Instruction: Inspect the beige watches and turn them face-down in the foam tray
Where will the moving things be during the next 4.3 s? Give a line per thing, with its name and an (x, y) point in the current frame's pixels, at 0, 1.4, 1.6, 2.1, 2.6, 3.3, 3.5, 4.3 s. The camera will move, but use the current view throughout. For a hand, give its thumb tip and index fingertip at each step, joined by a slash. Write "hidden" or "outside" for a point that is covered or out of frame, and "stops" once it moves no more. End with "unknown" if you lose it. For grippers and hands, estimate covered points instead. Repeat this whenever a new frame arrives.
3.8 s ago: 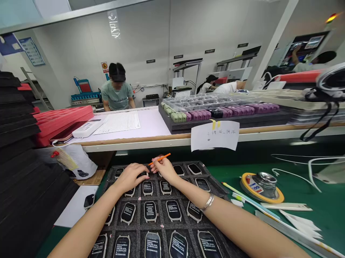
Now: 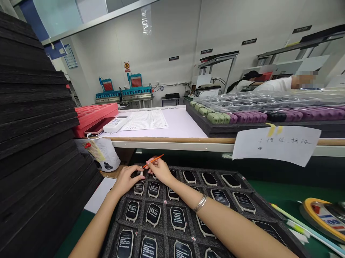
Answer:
orange stylus: (153, 161) (154, 166) (154, 170) (152, 175) (152, 175) (171, 174) (169, 178) (169, 180)
left hand: (144, 175)/(143, 171) (143, 194)/(143, 189) (140, 195)/(141, 188) (138, 194)/(138, 183) (138, 194)/(138, 183) (158, 198)/(157, 190) (157, 198)/(156, 191) (156, 195)/(149, 185)
right hand: (145, 162)/(144, 160) (144, 168)/(142, 166) (143, 171)/(142, 169) (141, 177)/(140, 175) (142, 176)/(140, 174) (160, 173)/(158, 173) (159, 177)/(157, 178) (158, 181)/(157, 181)

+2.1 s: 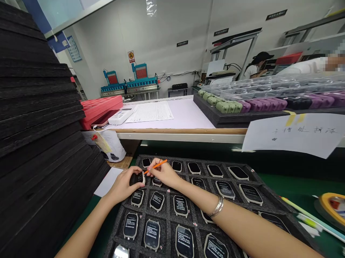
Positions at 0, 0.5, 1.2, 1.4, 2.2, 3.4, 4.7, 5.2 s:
orange stylus: (156, 166) (156, 165) (175, 164) (173, 168) (173, 170) (198, 172) (229, 164) (227, 169)
left hand: (143, 182)/(143, 172) (143, 182)/(142, 172) (162, 186)/(161, 179) (161, 186)/(160, 180) (160, 184)/(153, 174) (182, 190)/(180, 179) (210, 195)/(209, 184) (207, 192)/(204, 183)
right hand: (146, 166)/(144, 165) (147, 166)/(145, 164) (165, 164)/(162, 163) (163, 167)/(161, 168) (162, 171)/(161, 171) (185, 171)/(186, 175) (215, 159)/(210, 158) (212, 166)/(208, 169)

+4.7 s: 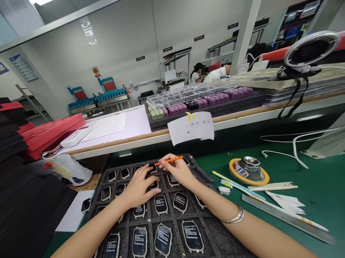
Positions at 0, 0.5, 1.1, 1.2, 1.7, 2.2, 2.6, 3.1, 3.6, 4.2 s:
orange stylus: (169, 161) (168, 165) (164, 168) (164, 169) (187, 165) (186, 164) (185, 166) (185, 167) (197, 159) (204, 156)
left hand: (159, 191)/(160, 182) (157, 190)/(155, 183) (157, 191)/(152, 174) (157, 191)/(153, 175) (174, 188)/(174, 180) (175, 188)/(174, 179) (176, 187)/(173, 177) (176, 188)/(173, 172) (178, 187)/(174, 175) (196, 184)/(194, 175)
right hand: (159, 159)/(157, 159) (157, 166)/(157, 169) (154, 171)/(156, 175) (153, 171)/(155, 175) (179, 161)/(179, 165) (178, 162)/(179, 167) (175, 165)/(177, 171) (175, 167)/(176, 173) (186, 156)/(183, 157) (195, 153)/(191, 153)

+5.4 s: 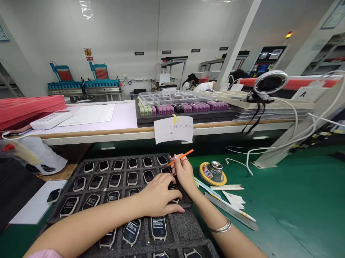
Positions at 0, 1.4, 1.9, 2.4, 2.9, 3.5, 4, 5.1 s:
orange stylus: (181, 157) (188, 176) (188, 175) (175, 171) (166, 177) (167, 176) (145, 178) (147, 180)
beige smartwatch: (135, 192) (135, 192) hidden hidden hidden (133, 198) (125, 201) (130, 198)
left hand: (185, 214)/(181, 199) (174, 200)/(172, 185) (171, 197)/(164, 192) (153, 205)/(153, 197) (153, 206)/(151, 189) (144, 206)/(141, 199) (133, 212)/(132, 202) (120, 208)/(118, 203)
right hand: (171, 155)/(170, 154) (179, 173)/(179, 181) (176, 173)/(175, 180) (166, 169)/(167, 174) (156, 177)/(159, 183) (157, 175)/(160, 180) (136, 177)/(141, 182) (135, 181)/(140, 186)

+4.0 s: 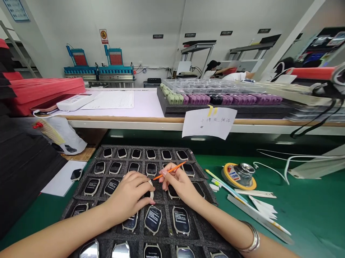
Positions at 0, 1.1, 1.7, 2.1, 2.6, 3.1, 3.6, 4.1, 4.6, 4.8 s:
orange stylus: (170, 171) (172, 173) (143, 171) (142, 174) (144, 175) (136, 175) (123, 172) stops
beige smartwatch: hidden (133, 190) (123, 189) (124, 190) (124, 188) (126, 193) stops
beige smartwatch: (112, 186) hidden hidden hidden hidden (104, 191) stops
left hand: (154, 201)/(153, 192) (141, 195)/(138, 190) (127, 199)/(130, 188) (128, 200)/(127, 184) (126, 196)/(122, 188) (109, 196)/(112, 188) (108, 197)/(108, 183) stops
right hand: (162, 168)/(164, 174) (160, 172)/(163, 177) (133, 170)/(137, 175) (131, 174)/(136, 180) (132, 176)/(137, 181) (122, 178)/(126, 181) (111, 174)/(118, 177) (111, 176)/(117, 179) stops

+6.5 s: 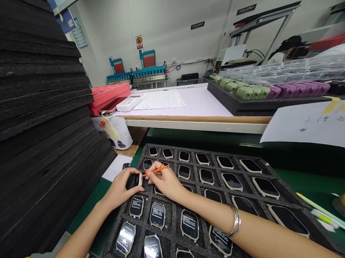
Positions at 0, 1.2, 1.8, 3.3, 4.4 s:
orange stylus: (155, 171) (155, 196) (153, 202) (181, 204) (223, 197)
beige smartwatch: (136, 206) (127, 211) (128, 208) hidden (141, 205)
beige smartwatch: (157, 214) (157, 214) (157, 214) (148, 212) hidden
beige smartwatch: (190, 224) (190, 224) (190, 224) (190, 224) (183, 219)
left hand: (142, 186)/(139, 174) (136, 216)/(136, 209) (136, 214)/(132, 199) (159, 229)/(156, 207) (193, 240)/(193, 224)
right hand: (145, 172)/(149, 175) (143, 200)/(146, 201) (143, 204)/(146, 207) (167, 206)/(171, 211) (206, 197)/(208, 200)

